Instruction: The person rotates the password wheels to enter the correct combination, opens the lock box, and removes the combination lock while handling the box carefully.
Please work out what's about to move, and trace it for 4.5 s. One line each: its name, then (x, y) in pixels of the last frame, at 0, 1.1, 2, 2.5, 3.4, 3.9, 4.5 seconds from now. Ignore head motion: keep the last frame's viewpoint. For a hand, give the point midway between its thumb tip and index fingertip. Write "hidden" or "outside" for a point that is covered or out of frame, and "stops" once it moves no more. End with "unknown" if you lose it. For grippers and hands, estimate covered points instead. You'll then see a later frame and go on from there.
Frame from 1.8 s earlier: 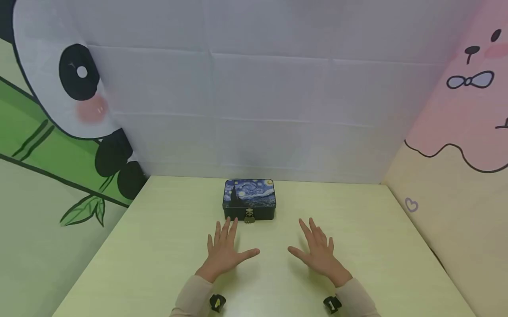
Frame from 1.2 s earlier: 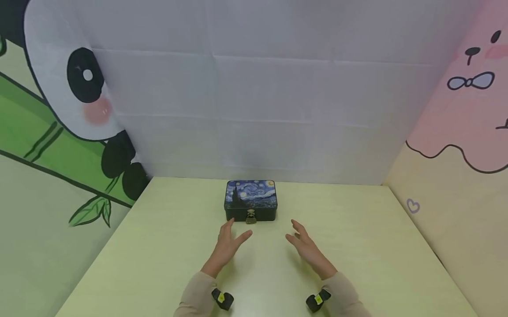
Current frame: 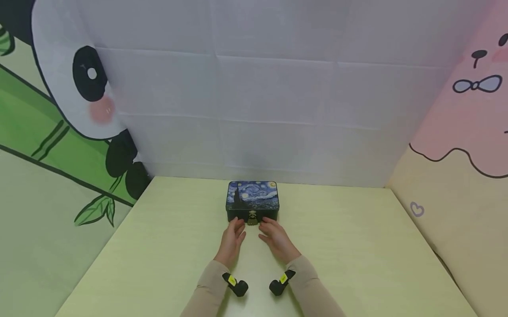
left hand: (232, 218) (237, 220) (241, 222) stops
right hand: (257, 221) (255, 221) (249, 221) stops

